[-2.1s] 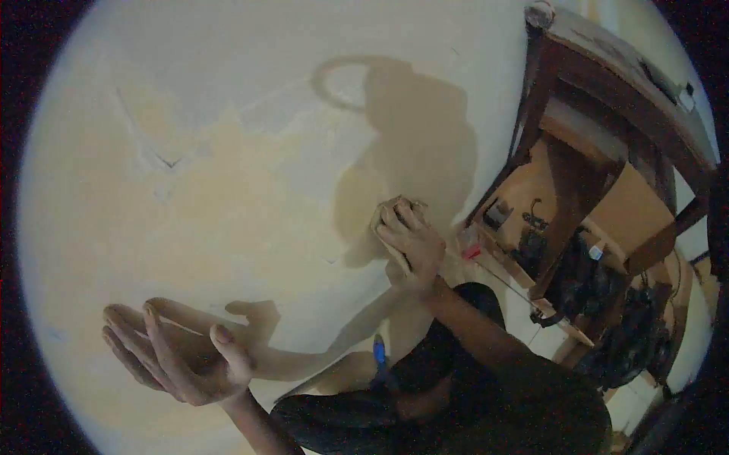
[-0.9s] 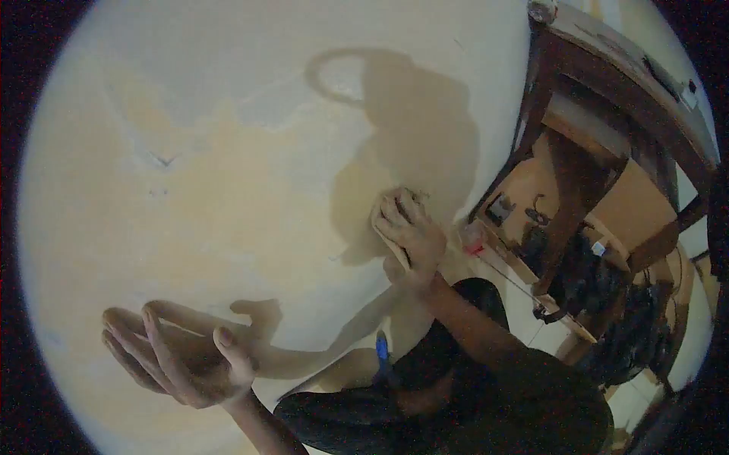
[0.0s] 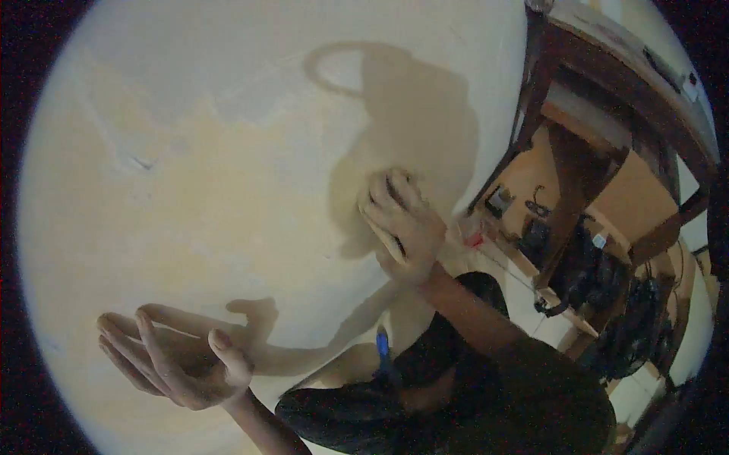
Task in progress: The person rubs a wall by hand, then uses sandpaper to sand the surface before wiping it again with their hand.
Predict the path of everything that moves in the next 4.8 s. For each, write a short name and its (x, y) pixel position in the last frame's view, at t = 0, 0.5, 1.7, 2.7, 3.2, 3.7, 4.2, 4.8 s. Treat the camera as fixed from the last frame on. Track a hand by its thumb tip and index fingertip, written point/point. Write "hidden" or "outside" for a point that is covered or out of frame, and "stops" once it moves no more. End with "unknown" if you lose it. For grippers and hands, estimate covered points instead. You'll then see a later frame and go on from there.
folded piece of sandpaper: (387, 208) (378, 236) (379, 249) (386, 230) (394, 224) (398, 212) (399, 228) (396, 240)
left hand: (195, 323)/(128, 305) (206, 331)/(135, 313) (220, 361)/(155, 354) (213, 339)/(145, 328) (209, 337)/(143, 322) (212, 349)/(144, 334) (214, 344)/(146, 331) (217, 352)/(151, 338)
right hand: (374, 235)/(357, 203) (352, 266)/(357, 213) (354, 280)/(357, 230) (365, 260)/(361, 213) (352, 280)/(381, 196) (343, 289)/(386, 191) (345, 286)/(387, 183) (345, 305)/(378, 206)

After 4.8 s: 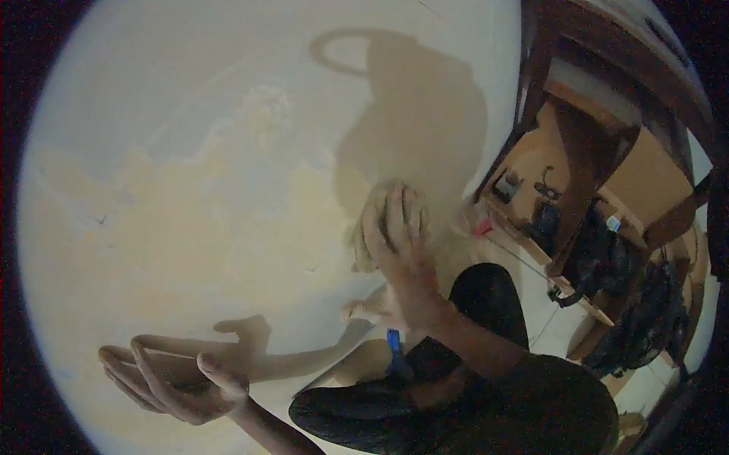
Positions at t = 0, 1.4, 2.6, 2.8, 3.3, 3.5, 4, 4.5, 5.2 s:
folded piece of sandpaper: (388, 227) (396, 198) (392, 205) (396, 218) (398, 199) (392, 227) (391, 205) (394, 212) (414, 200)
left hand: (191, 355)/(127, 340) (195, 352)/(129, 338) (184, 346)/(115, 330) (189, 347)/(118, 330) (189, 349)/(121, 334) (188, 351)/(123, 339) (182, 353)/(115, 339) (180, 350)/(115, 336) (188, 355)/(122, 347)
right hand: (337, 301)/(365, 191) (345, 284)/(375, 181) (347, 290)/(357, 190) (354, 298)/(364, 205) (342, 285)/(375, 180) (341, 301)/(367, 201) (340, 289)/(372, 186) (362, 252)/(380, 202) (394, 210)/(404, 200)

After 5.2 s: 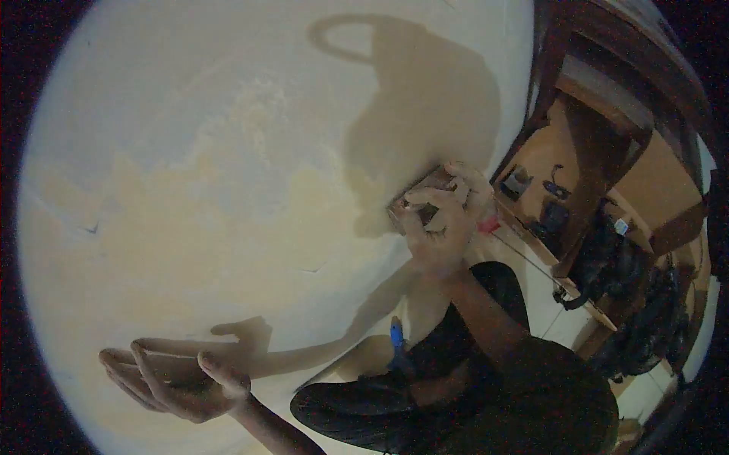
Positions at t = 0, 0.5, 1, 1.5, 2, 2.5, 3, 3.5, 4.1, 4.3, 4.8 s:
folded piece of sandpaper: (421, 198) (410, 197) (409, 197) (405, 175) (407, 184) (398, 165) (384, 200) (395, 218) (387, 233) (397, 198) (382, 211)
left hand: (192, 352)/(128, 344) (195, 350)/(131, 343) (177, 341)/(107, 323) (168, 326)/(97, 308) (172, 302)/(96, 288) (263, 289)/(161, 304) (308, 342)/(204, 342) (316, 344)/(216, 350) (321, 349)/(225, 347) (312, 345)/(209, 349) (304, 339)/(189, 347)
right hand: (401, 208)/(411, 198) (380, 197)/(397, 196) (391, 199)/(399, 191) (391, 179)/(401, 167) (395, 173)/(406, 164) (384, 176)/(393, 167) (368, 197)/(383, 195) (384, 207)/(394, 206) (377, 219)/(393, 219) (380, 201)/(396, 201) (376, 194)/(391, 192)

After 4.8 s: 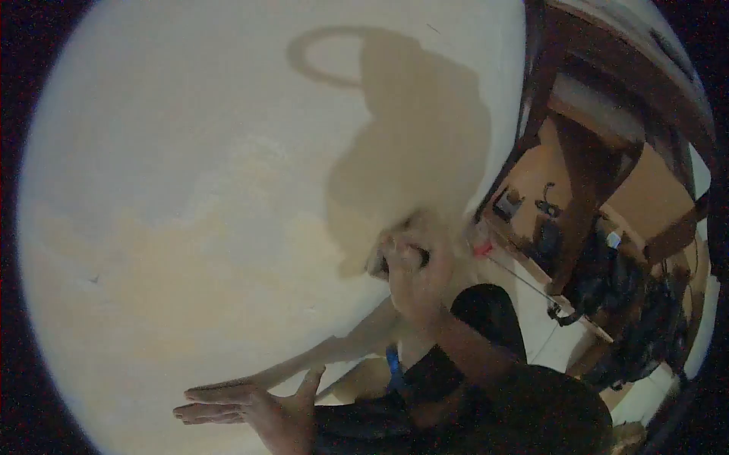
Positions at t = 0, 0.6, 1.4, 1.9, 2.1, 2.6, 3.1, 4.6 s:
folded piece of sandpaper: (394, 250) (410, 220) (413, 253) (410, 253) (406, 261) (420, 233) (422, 211) (428, 223)
left hand: (317, 368)/(201, 381) (314, 354)/(184, 374) (322, 366)/(204, 382) (341, 378)/(245, 371) (321, 365)/(204, 378) (320, 360)/(196, 393) (324, 366)/(203, 398) (329, 357)/(205, 385)
right hand: (388, 234)/(402, 231) (391, 217)/(407, 209) (396, 243)/(410, 238) (393, 247)/(410, 245) (396, 249)/(411, 249) (404, 217)/(421, 219) (404, 212)/(424, 206) (407, 206)/(422, 203)

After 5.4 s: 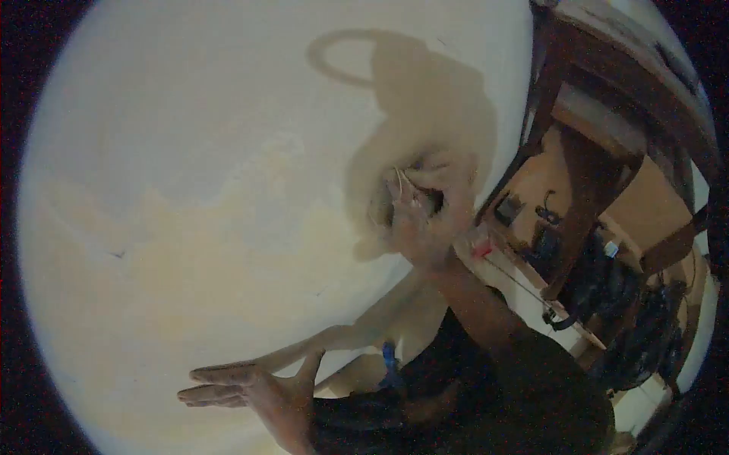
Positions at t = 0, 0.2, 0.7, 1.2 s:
folded piece of sandpaper: (408, 193) (428, 236) (427, 220) (415, 210)
left hand: (315, 354)/(203, 373) (320, 356)/(222, 381) (308, 344)/(216, 382) (325, 346)/(269, 351)
right hand: (394, 191)/(410, 188) (411, 217)/(426, 213) (412, 215)/(426, 213) (405, 195)/(419, 195)

